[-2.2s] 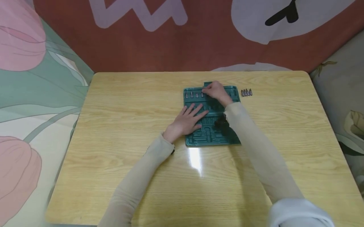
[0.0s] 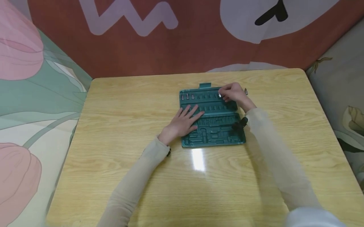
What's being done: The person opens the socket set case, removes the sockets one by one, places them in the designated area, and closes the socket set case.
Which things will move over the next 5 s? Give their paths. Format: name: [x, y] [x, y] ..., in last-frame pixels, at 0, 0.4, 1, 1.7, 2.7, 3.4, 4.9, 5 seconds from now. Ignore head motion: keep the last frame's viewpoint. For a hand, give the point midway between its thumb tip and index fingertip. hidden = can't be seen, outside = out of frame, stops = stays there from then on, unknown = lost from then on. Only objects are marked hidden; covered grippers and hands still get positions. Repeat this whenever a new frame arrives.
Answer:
small silver bit socket: [220, 95] [239, 93] [252, 93] [249, 92] stops
right hand: [221, 91] [241, 87] [252, 88] [250, 88] [253, 89] [254, 90] [195, 93] [194, 93]

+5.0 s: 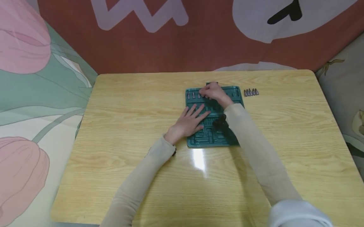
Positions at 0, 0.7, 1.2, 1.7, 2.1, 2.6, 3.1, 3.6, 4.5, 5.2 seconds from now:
small silver bit socket: [199, 95] [199, 95] [202, 94] [204, 93] [218, 91] [245, 89] [263, 91] [260, 92] stops
right hand: [201, 92] [200, 92] [204, 89] [205, 88] [219, 85] [246, 83] [264, 86] [262, 89] [264, 88] [253, 82]

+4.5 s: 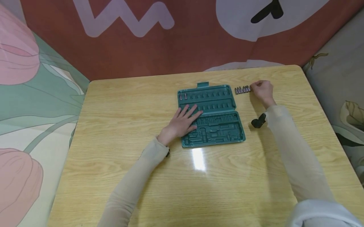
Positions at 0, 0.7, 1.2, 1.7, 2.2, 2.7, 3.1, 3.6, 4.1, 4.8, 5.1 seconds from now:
small silver bit socket: [186, 96] [186, 96] [186, 96] [186, 96] [186, 96] [189, 93] [197, 91] [228, 88] [255, 84] [254, 89] [252, 88]
right hand: [254, 85] [243, 80] [192, 88] [189, 92] [187, 93] [190, 88] [198, 86] [230, 83] [256, 79] [255, 83] [254, 84]

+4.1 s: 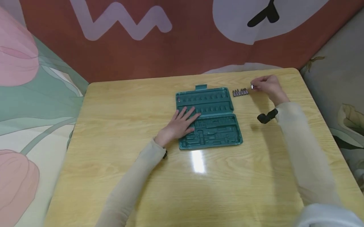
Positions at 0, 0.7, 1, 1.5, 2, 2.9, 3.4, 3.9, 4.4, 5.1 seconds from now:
right hand: [253, 82] [252, 86] [251, 86] [252, 86] [255, 87] [186, 94] [181, 96] stops

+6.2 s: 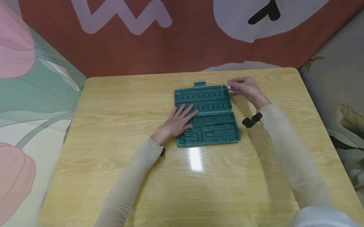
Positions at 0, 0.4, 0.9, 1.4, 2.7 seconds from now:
small silver bit socket: [229, 87] [251, 87] stops
right hand: [231, 82] [250, 82] [253, 85] [252, 87] unknown

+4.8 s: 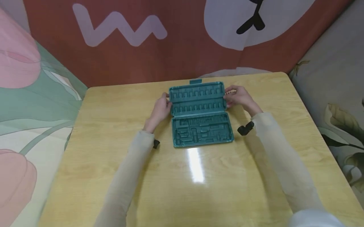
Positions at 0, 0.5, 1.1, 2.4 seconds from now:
left hand: [172, 98] [173, 96] [173, 114] [194, 117]
right hand: [226, 94] [229, 90] [231, 112] [208, 118]

